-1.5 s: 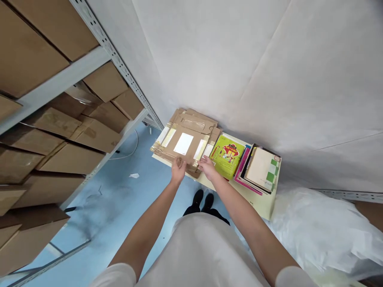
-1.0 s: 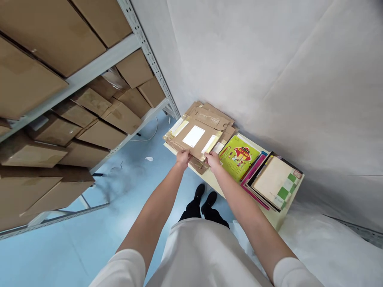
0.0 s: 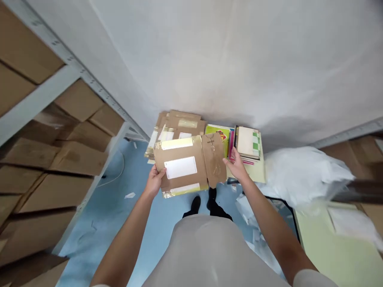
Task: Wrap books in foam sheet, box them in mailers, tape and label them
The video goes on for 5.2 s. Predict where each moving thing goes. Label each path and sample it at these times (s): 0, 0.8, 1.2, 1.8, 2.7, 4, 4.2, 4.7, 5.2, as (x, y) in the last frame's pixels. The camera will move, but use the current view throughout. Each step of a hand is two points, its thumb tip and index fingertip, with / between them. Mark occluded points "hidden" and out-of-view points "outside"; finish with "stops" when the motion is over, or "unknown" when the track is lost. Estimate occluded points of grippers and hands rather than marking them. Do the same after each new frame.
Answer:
small cardboard box with white labels: (189, 164) outside outside outside outside outside outside outside outside
left hand: (168, 168)/(164, 163) (331, 233)/(328, 212) outside/(382, 246) outside (382, 246)/(379, 249) (375, 254)/(378, 251) (371, 252)/(382, 240) (361, 249)/outside (370, 254)/outside
right hand: (224, 159)/(231, 148) outside outside outside unknown

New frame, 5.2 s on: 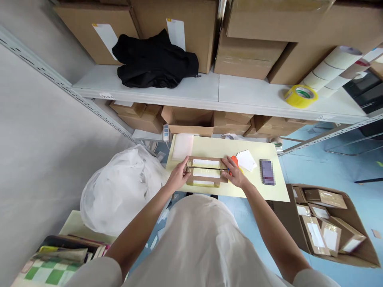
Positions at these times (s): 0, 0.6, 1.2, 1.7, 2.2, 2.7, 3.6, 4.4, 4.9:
blue and orange tape dispenser: (233, 163) (233, 163) (233, 163) (234, 162) (243, 161) (223, 168) (224, 170) stops
left hand: (190, 174)/(188, 157) (189, 180)/(192, 168) (203, 182)/(203, 162) (206, 183)/(205, 164) (209, 186)/(208, 168) (209, 180)/(207, 168) (195, 165)/(195, 169) (189, 173)/(188, 171) (200, 190)/(202, 162)
right hand: (222, 173)/(221, 160) (222, 182)/(222, 167) (220, 173)/(220, 163) (226, 166)/(230, 171) (254, 161)/(255, 169) (228, 162)/(235, 169) (229, 165)/(238, 172) (228, 167)/(236, 175) (227, 168)/(234, 175)

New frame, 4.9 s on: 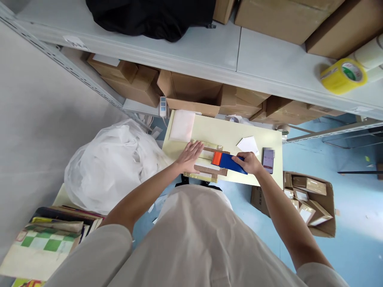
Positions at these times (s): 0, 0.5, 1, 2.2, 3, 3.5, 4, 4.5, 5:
small cardboard box with white labels: (205, 162) (209, 160) (205, 157) (201, 159) (204, 163) (205, 163) (214, 155) (212, 155) (215, 156)
blue and orange tape dispenser: (229, 162) (250, 165) (245, 161) (245, 168) (247, 168) (252, 171) stops
left hand: (199, 174)/(203, 145) (197, 170)/(202, 146) (224, 176)/(227, 150) (227, 174)/(226, 169) (184, 159)/(184, 152) (187, 159)/(190, 149) (196, 149)/(200, 149) (190, 166)/(188, 152) (193, 153)/(197, 147)
right hand: (232, 156)/(238, 164) (251, 162)/(256, 168) (242, 160)/(250, 164) (231, 163)/(234, 166) (240, 169)/(242, 171) (217, 171)/(222, 155) (236, 155)/(229, 155) (228, 176)/(232, 165) (238, 164)/(236, 158)

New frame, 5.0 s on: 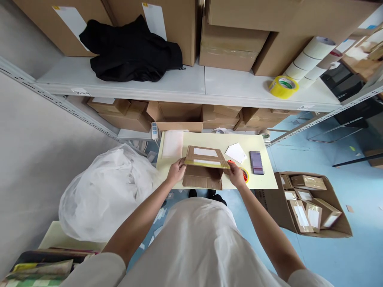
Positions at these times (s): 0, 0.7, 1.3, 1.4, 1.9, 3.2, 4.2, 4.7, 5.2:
book wrapped in white foam: (173, 143) (173, 143) (173, 143) (173, 143) (173, 143) (167, 129) (208, 161) (203, 158) (203, 158)
left hand: (184, 166)/(187, 160) (193, 159)/(192, 150) (197, 186)/(188, 160) (198, 181)/(188, 158) (182, 158)/(178, 150) (151, 139)/(150, 135) (196, 166)/(202, 155) (192, 181)/(185, 154) (189, 170)/(190, 161)
right hand: (227, 169)/(225, 164) (223, 162)/(217, 159) (219, 185)/(226, 161) (218, 181)/(228, 160) (217, 178)/(228, 160) (216, 177)/(226, 159) (216, 178)/(225, 158) (223, 170)/(224, 157) (223, 172)/(219, 162)

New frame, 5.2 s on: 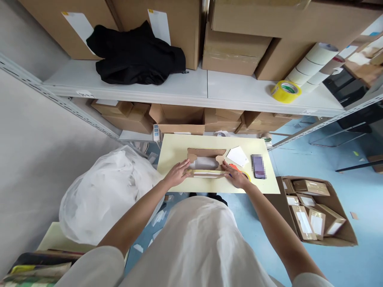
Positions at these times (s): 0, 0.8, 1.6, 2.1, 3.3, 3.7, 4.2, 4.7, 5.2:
blue and orange tape dispenser: (239, 172) (239, 172) (239, 172) (241, 172) (220, 155) (219, 156) (220, 156) (218, 157) (230, 157)
left hand: (190, 173)/(192, 164) (190, 169)/(191, 162) (193, 167)/(191, 157) (206, 173)/(204, 158) (209, 176)/(206, 160) (203, 153)/(206, 155) (208, 157)/(206, 158) (206, 155)/(205, 155) (182, 152)/(179, 155)
right hand: (225, 176)/(221, 166) (222, 168)/(220, 154) (216, 173)/(219, 154) (234, 179)/(235, 175) (223, 153)/(232, 159) (223, 154)/(231, 159) (224, 154)/(232, 160) (222, 154)/(231, 160) (231, 156)/(242, 162)

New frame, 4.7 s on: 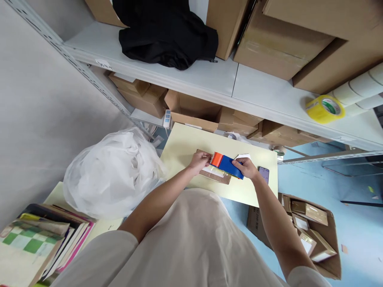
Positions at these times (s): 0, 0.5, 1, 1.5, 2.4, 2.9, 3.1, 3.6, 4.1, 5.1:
small cardboard box with white labels: (213, 169) (213, 169) (213, 169) (210, 166) (215, 164) (205, 160) (203, 161) (203, 162) (200, 162) (204, 165)
blue and orange tape dispenser: (227, 165) (240, 169) (233, 166) (231, 166) (238, 167) (241, 167) (240, 168) (251, 176) (239, 171) (245, 184)
left hand: (214, 157)/(212, 157) (190, 149)/(186, 151) (189, 153)/(186, 154) (193, 156)/(194, 156) (204, 176)/(207, 153) (204, 177)/(207, 154) (214, 182)/(219, 159) (216, 183)/(222, 161) (217, 183)/(222, 176) (187, 166)/(179, 151)
right hand: (231, 162)/(238, 170) (241, 166)/(251, 175) (234, 165)/(243, 173) (234, 165)/(242, 174) unknown

